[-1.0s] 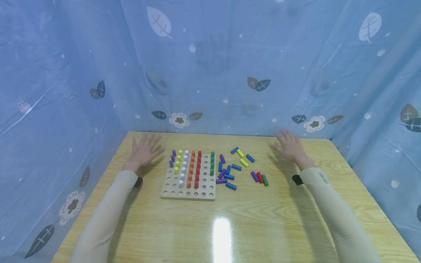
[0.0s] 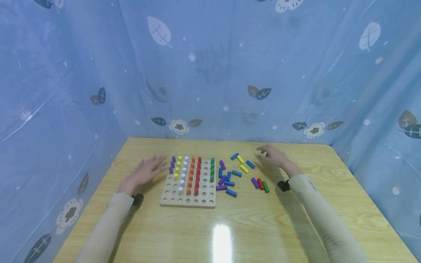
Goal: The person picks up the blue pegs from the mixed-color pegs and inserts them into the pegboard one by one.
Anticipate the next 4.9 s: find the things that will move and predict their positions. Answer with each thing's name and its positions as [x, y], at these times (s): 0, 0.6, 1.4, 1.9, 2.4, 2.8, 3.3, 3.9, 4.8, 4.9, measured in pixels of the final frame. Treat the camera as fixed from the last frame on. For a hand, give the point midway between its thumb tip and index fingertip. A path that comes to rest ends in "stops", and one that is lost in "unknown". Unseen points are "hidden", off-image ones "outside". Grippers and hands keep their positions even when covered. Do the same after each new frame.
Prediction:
blue peg: [251, 164] [251, 164] [249, 162] [249, 162] [249, 158] [251, 156] [251, 156] [244, 154] [234, 152] [232, 152]
left hand: [165, 162] [168, 171] unknown
right hand: [259, 153] [251, 159] [250, 164] [251, 163] [251, 160] [252, 158] [252, 156] [245, 153] [235, 152] [233, 152]

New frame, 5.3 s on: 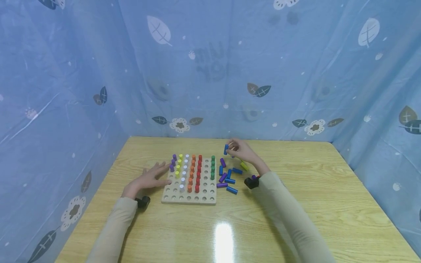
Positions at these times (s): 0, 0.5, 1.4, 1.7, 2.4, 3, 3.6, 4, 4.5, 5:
blue peg: [226, 149] [221, 149] [212, 149] [211, 150] [211, 151] [207, 155] stops
right hand: [227, 149] [222, 150] [213, 149] [212, 150] [211, 151] [208, 155] [207, 157] [207, 157] [208, 157] [212, 155]

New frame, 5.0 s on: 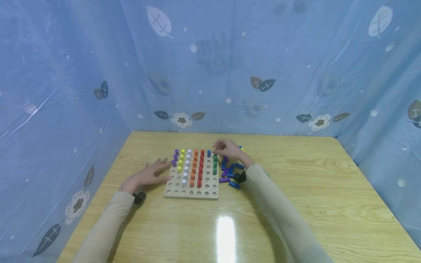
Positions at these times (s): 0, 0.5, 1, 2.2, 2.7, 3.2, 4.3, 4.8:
blue peg: hidden hidden [237, 151] [237, 151] [238, 149] [237, 150] [234, 145] [233, 143]
right hand: [214, 150] [221, 147] [228, 145] [237, 149] [236, 151] [237, 152] [235, 148] [234, 145]

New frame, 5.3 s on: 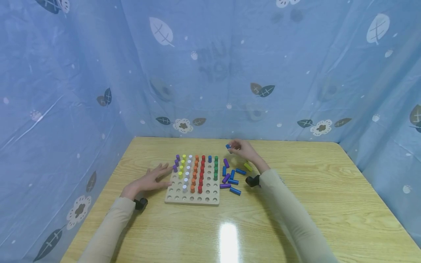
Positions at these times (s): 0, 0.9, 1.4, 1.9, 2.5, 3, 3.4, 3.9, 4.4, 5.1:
blue peg: [228, 146] [221, 148] [216, 151] [212, 155] [209, 161] [209, 162] stops
right hand: [230, 148] [221, 149] [216, 152] [213, 156] [209, 161] [209, 163] [209, 163] [209, 164] [209, 164] [214, 161]

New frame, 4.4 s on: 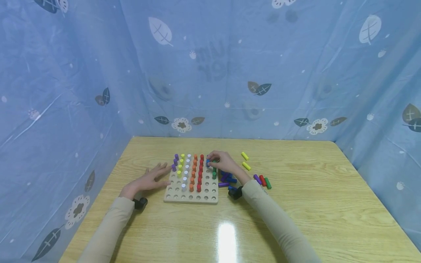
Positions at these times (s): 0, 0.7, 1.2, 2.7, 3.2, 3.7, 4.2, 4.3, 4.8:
right hand: [208, 162] [213, 160] [220, 158] [237, 163] [237, 167] stops

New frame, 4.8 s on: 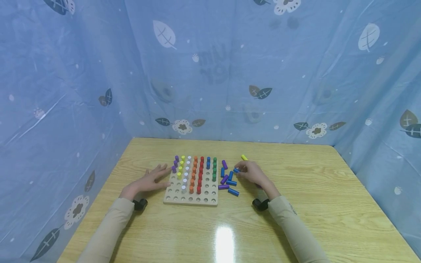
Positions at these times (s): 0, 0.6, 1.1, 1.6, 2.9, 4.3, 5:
blue peg: [236, 170] [231, 165] [226, 164] [222, 162] [213, 163] [208, 169] [208, 170]
right hand: [237, 172] [232, 166] [226, 164] [222, 163] [213, 165] [208, 170] [208, 170]

